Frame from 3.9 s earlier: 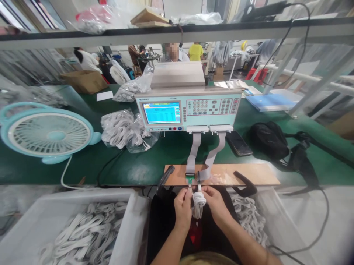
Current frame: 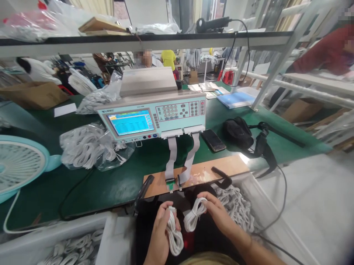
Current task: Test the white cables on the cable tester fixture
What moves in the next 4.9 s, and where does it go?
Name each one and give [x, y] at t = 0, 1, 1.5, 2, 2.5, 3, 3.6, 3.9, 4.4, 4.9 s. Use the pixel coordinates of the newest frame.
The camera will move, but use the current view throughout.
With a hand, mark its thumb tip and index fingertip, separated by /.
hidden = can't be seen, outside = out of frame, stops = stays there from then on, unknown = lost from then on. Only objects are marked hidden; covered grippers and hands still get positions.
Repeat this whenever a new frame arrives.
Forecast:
coiled white cable: [174, 233] [185, 213] [187, 218] [183, 209] [184, 210] [179, 209] [176, 207] [176, 206] [183, 207] hidden
coiled white cable: [195, 213] hidden hidden [197, 221] [196, 221] [195, 221] [193, 222] [187, 210] [193, 209] [199, 209]
right hand: [203, 201]/[199, 200] [186, 216]/[186, 215] [188, 203]/[187, 206] [180, 196]/[181, 202] [180, 194]/[181, 200] [179, 192]/[179, 197] [179, 192]/[177, 197] [179, 193]/[178, 198] [180, 197]/[183, 203] [232, 192]/[230, 192]

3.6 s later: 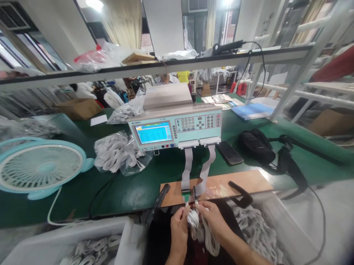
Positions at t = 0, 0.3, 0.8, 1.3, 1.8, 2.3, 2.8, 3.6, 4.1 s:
coiled white cable: [193, 220] [193, 219] [200, 222] hidden hidden hidden hidden hidden hidden
coiled white cable: [211, 240] [204, 225] [211, 226] [218, 226] [225, 227] [214, 230] [204, 234] [201, 226] [200, 225]
left hand: [191, 207]/[194, 214] [190, 204]/[191, 214] [193, 207]/[194, 215] [229, 235]/[228, 229] [223, 243]/[219, 234] [206, 199]/[208, 206] [204, 226]/[202, 229] [193, 212]/[195, 222] [189, 208]/[192, 217]
right hand: [196, 204]/[194, 210] [196, 205]/[195, 211] [197, 210]/[199, 217] [255, 211]/[251, 211] [234, 209]/[230, 209] unknown

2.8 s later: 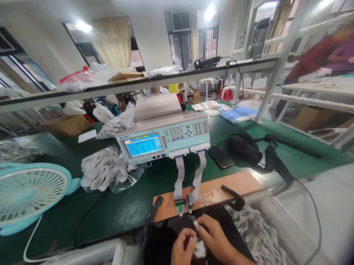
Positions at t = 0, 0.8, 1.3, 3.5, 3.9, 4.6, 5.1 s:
coiled white cable: [200, 248] [196, 240] [194, 238] [192, 238] [193, 238] [236, 241] hidden
coiled white cable: hidden hidden hidden hidden hidden [189, 250] [211, 239]
coiled white cable: hidden hidden hidden hidden hidden outside [204, 258]
left hand: [199, 239]/[197, 242] [186, 225]/[190, 236] [183, 222]/[186, 231] unknown
right hand: [197, 227]/[198, 235] [190, 218]/[194, 226] [189, 215]/[190, 222] [187, 214]/[188, 221] [189, 215]/[191, 223] [230, 226]/[234, 229] [212, 235]/[210, 233]

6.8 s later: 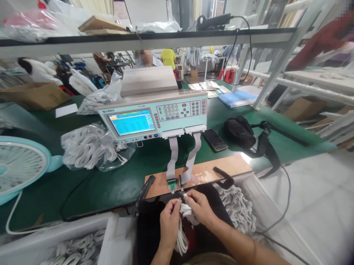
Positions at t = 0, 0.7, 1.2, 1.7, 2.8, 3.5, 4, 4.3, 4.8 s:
coiled white cable: [188, 213] [186, 211] [185, 210] [185, 210] [183, 204] hidden hidden hidden hidden
coiled white cable: [181, 240] [166, 238] [172, 234] [176, 231] hidden hidden hidden [189, 219] [183, 235]
left hand: [181, 202]/[183, 204] [177, 199]/[178, 206] [175, 197]/[176, 207] [175, 197]/[177, 204] [176, 192]/[175, 203] unknown
right hand: [186, 197]/[188, 203] [182, 192]/[184, 199] [182, 192]/[184, 198] [182, 192]/[184, 198] [181, 194]/[179, 198] unknown

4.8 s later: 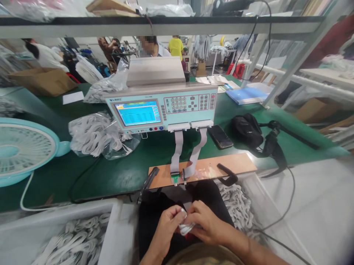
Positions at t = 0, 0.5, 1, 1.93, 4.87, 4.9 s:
coiled white cable: [185, 226] [182, 226] [186, 203] [186, 204] hidden hidden
left hand: [185, 211]/[185, 219] [179, 203]/[180, 209] [182, 191]/[184, 191] [178, 189]/[181, 195] unknown
right hand: [193, 229]/[185, 225] [189, 214]/[184, 215] [187, 188]/[188, 195] [184, 185]/[184, 190] unknown

